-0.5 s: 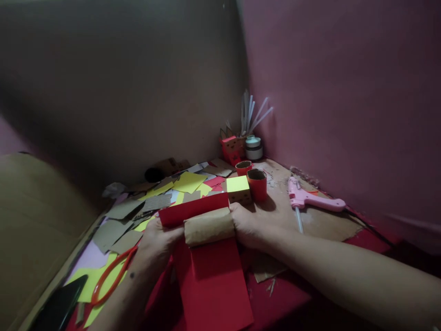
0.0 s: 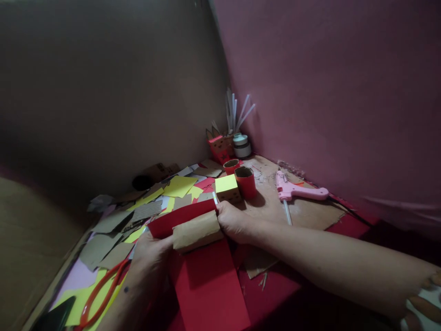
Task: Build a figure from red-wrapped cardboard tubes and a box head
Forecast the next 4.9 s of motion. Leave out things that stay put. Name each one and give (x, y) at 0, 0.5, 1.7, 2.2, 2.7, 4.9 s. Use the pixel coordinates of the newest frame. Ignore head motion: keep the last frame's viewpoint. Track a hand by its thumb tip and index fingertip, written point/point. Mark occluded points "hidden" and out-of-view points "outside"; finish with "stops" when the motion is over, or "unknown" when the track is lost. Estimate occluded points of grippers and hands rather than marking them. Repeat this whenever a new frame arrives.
red and yellow scissors: (109, 287) (109, 287) (109, 287) (109, 287) (109, 287) (151, 326)
red paper sheet: (205, 276) (207, 277) (208, 280) (205, 285) (207, 281) (213, 267)
brown cardboard tube: (197, 232) (199, 234) (204, 221) (199, 224) (197, 228) (213, 203)
left hand: (193, 235)/(191, 216) (194, 239)/(191, 221) (182, 226)/(187, 229) (177, 228)/(183, 235) (176, 229)/(177, 218) (169, 324)/(172, 275)
right hand: (198, 226)/(191, 224) (196, 231)/(186, 222) (198, 214)/(192, 216) (195, 224)/(186, 226) (205, 211)/(207, 215) (208, 197)/(204, 200)

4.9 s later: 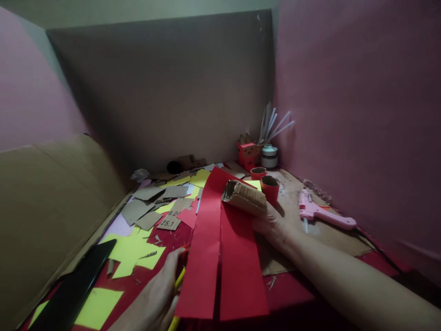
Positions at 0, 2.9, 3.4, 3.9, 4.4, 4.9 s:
red and yellow scissors: (182, 274) hidden (181, 211) (181, 201) (191, 200) (191, 200)
red paper sheet: (236, 248) (234, 256) (226, 247) (233, 257) (231, 256) (228, 210)
brown cardboard tube: (245, 198) (238, 203) (237, 199) (237, 203) (236, 203) (249, 202)
long red paper strip: hidden (180, 255) (159, 237) (141, 220) stops
right hand: (243, 191)/(236, 193) (234, 198)/(232, 190) (227, 195)/(224, 196) (231, 197)/(228, 201) (228, 197)/(226, 200) (229, 201)/(225, 200)

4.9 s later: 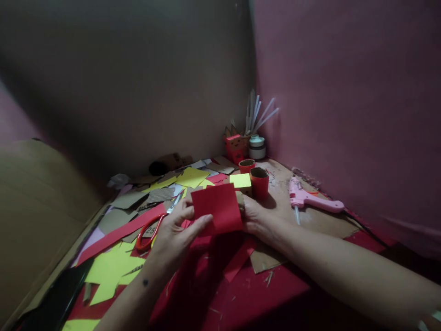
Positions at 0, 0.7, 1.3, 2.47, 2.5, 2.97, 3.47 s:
red paper sheet: (216, 210) (193, 204) (202, 214) (201, 223) (201, 223) (204, 226) (206, 229)
brown cardboard tube: (238, 199) (210, 190) (202, 189) (199, 197) (199, 197) (202, 198) (203, 198)
left hand: (210, 215)/(215, 214) (189, 207)/(189, 197) (200, 217)/(201, 219) (192, 214)/(191, 211) (192, 214)/(191, 210) (198, 216)/(198, 211) (202, 221)/(198, 204)
right hand: (217, 199)/(212, 199) (216, 202)/(210, 194) (213, 209)/(205, 199) (209, 212)/(201, 206) (209, 212)/(201, 207) (210, 214)/(204, 206) (211, 213)/(207, 203)

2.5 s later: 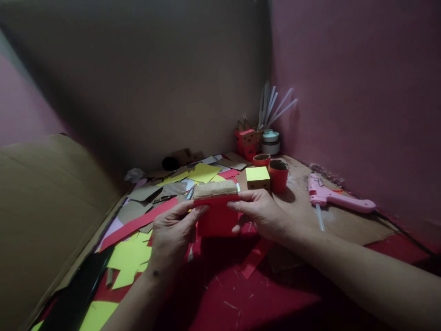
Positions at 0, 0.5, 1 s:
left hand: (208, 207)/(207, 203) (214, 209)/(213, 204) (218, 214)/(214, 197)

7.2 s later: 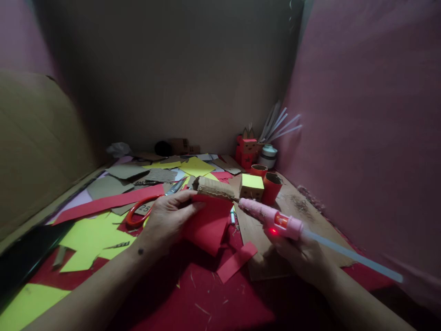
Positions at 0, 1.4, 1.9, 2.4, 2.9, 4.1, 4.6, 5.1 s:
red paper sheet: (208, 223) (214, 234) (215, 239) (215, 241) (215, 242) (215, 243) (215, 237) (210, 219)
brown cardboard tube: (215, 189) (224, 197) (227, 201) (226, 202) (226, 202) (227, 204) (224, 200) (216, 186)
pink hot glue gun: (276, 221) hidden (282, 228) (281, 228) (279, 228) (279, 228) (301, 217) (309, 221)
left hand: (210, 205)/(211, 196) (213, 213)/(222, 212) (211, 217)/(221, 222) (209, 216)/(218, 223) (210, 214)/(216, 224) (212, 215)/(217, 225) (214, 215)/(222, 215) (212, 203)/(211, 192)

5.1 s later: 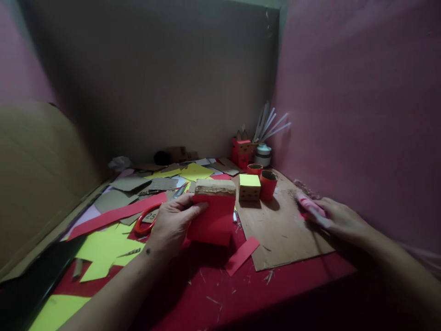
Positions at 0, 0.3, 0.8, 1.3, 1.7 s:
red paper sheet: (212, 219) (213, 219) (217, 220) (221, 222) (223, 223)
brown cardboard tube: (215, 188) (216, 187) (219, 191) (223, 193) (224, 193)
pink hot glue gun: (303, 211) (308, 212) (315, 215) stops
left hand: (212, 204)/(211, 194) (211, 203)/(211, 197) (214, 205)/(213, 202) (218, 206)/(217, 200) (219, 208)/(219, 203)

